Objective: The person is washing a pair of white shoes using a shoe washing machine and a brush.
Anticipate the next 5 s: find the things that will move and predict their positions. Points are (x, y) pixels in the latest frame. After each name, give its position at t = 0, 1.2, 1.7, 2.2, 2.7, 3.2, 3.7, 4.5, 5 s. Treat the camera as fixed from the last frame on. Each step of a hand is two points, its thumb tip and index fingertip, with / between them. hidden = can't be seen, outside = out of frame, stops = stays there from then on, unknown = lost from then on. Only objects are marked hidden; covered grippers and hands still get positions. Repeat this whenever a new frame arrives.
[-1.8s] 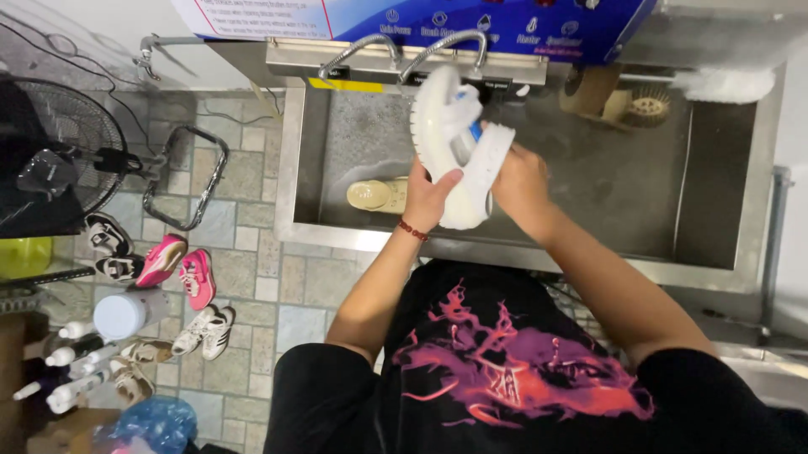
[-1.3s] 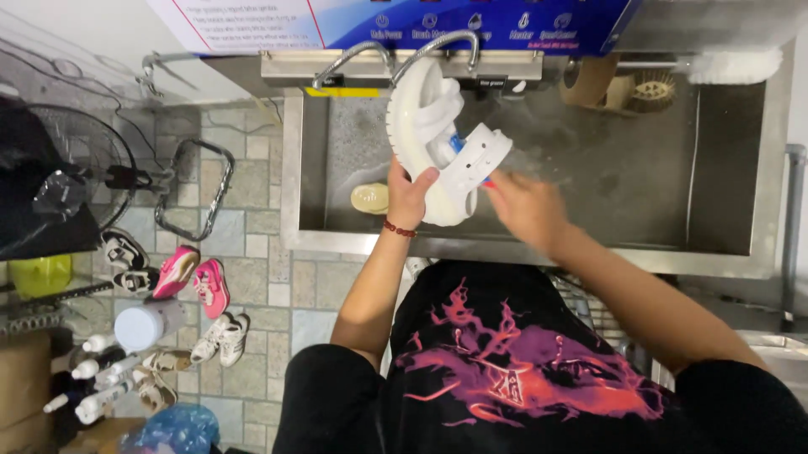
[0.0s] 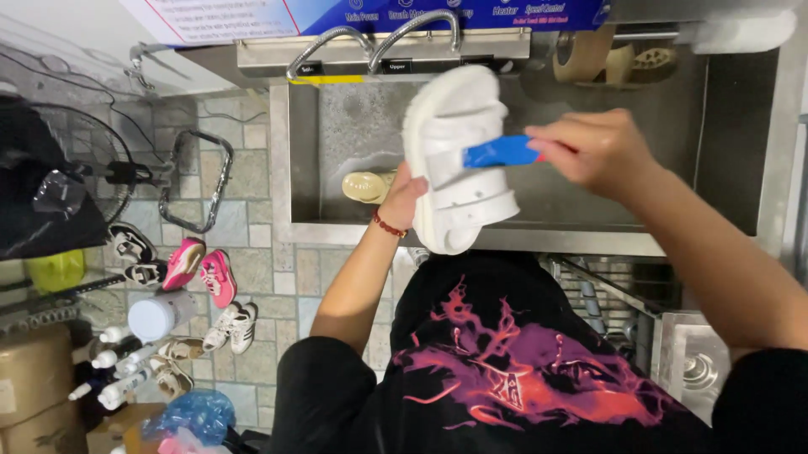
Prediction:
white platform sandal: (454, 159) (454, 134) (462, 127) (464, 122) (477, 131) (489, 127) (495, 131) (500, 132) (481, 124)
blue and red scrub brush: (508, 151) (575, 175) (516, 170) (514, 161) (526, 137) (566, 148) (555, 142) (573, 122) (609, 127)
left hand: (428, 181)/(445, 145) (402, 154)/(433, 105) (420, 122)/(450, 99) (431, 112)/(460, 99) (463, 114)/(452, 98) (495, 112)/(452, 66) (497, 123)/(467, 72) (486, 125)/(482, 94) (453, 107)/(434, 83)
right hand: (528, 155)/(528, 137) (568, 199)/(591, 174) (518, 183)/(515, 151) (522, 170)/(512, 152) (533, 153)/(533, 167) (584, 168)/(582, 133) (581, 145)/(569, 124) (598, 136)/(591, 106) (616, 159)/(633, 132)

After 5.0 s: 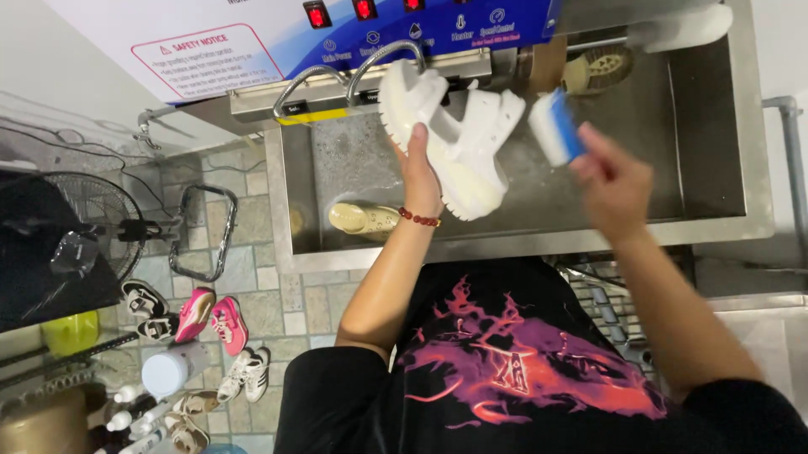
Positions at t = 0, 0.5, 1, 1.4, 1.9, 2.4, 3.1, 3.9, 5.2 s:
white platform sandal: (448, 141) (422, 138) (436, 153) (450, 165) (450, 164) (470, 168) (472, 156) (453, 156) (668, 107)
blue and red scrub brush: (561, 130) (487, 153) (541, 161) (522, 168) (512, 161) (530, 94) (535, 48) (538, 118) hidden
left hand: (419, 128)/(403, 111) (402, 141)/(410, 120) (388, 141)/(428, 116) (429, 149)/(476, 146) (422, 143)/(476, 141) (428, 138)/(490, 139) (429, 140)/(480, 133) (430, 150)/(477, 149) (637, 137)/(616, 97)
right hand: (571, 157)/(583, 131) (506, 192)/(512, 166) (545, 190)/(553, 164) (530, 191)/(541, 163) (516, 188)/(529, 156) (536, 134)/(531, 128) (490, 91)/(515, 80) (531, 147)/(535, 162) (733, 75)/(724, 86)

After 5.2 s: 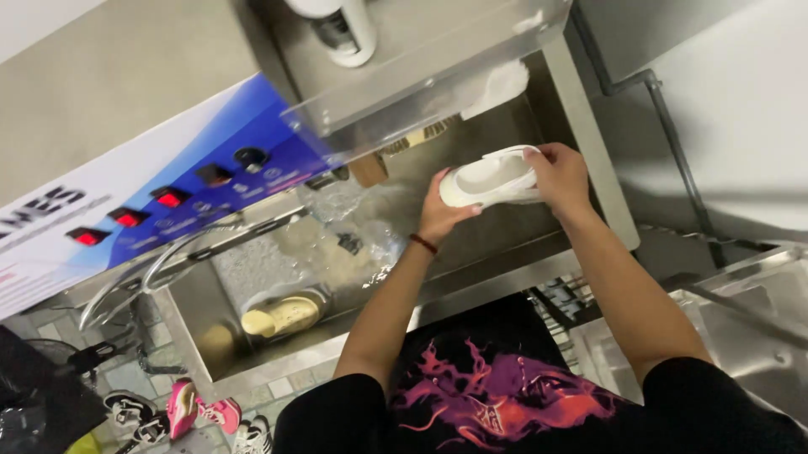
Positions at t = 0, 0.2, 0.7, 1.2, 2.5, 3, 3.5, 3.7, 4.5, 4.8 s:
white platform sandal: (492, 179) (515, 140) (490, 104) (491, 108) (501, 123) (502, 125) (498, 122) (495, 125) (473, 129) (481, 125)
left hand: (478, 207)/(454, 167) (501, 164)/(474, 136) (489, 133)/(464, 110) (484, 137)/(459, 118) (494, 149)/(468, 133) (494, 152)/(464, 133) (478, 156)/(453, 146) (458, 149)/(446, 141) (420, 162)/(412, 147) (424, 155)/(415, 143)
right hand: (527, 151)/(530, 154) (541, 102)/(546, 108) (515, 53)/(510, 55) (497, 59)/(498, 54) (494, 122)/(488, 95) (496, 122)/(492, 97) (545, 118)/(524, 88) (534, 121)/(523, 85) (511, 118)/(509, 102) (523, 111)/(514, 79)

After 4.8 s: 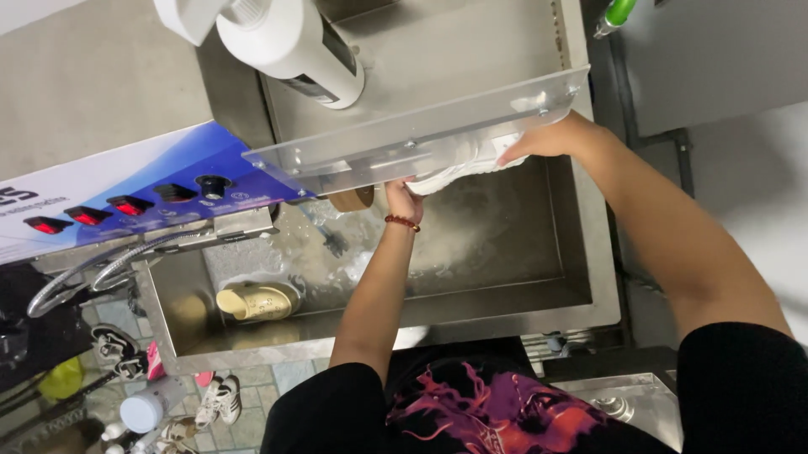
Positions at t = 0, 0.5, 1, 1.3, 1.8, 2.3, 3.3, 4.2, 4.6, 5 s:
white platform sandal: (465, 161) (491, 154) (504, 151) (530, 144) (505, 152) (484, 160) (551, 135) (529, 143) (489, 153) (473, 158)
left hand: (407, 176)/(402, 160) (429, 169)/(432, 163) (431, 163)/(447, 158) (438, 145)/(462, 137) (427, 155)/(445, 144) (408, 164)/(422, 154) (451, 139)/(478, 129) (441, 149)/(465, 136) (416, 163)/(433, 153) (396, 166)/(410, 155)
right hand: (500, 164)/(501, 126) (532, 147)/(542, 130) (568, 101)/(558, 100) (601, 91)/(586, 92) (572, 101)/(559, 100) (551, 110)/(540, 107) (654, 85)/(612, 86) (609, 99)/(584, 95) (560, 118)/(550, 107) (548, 113)/(533, 104)

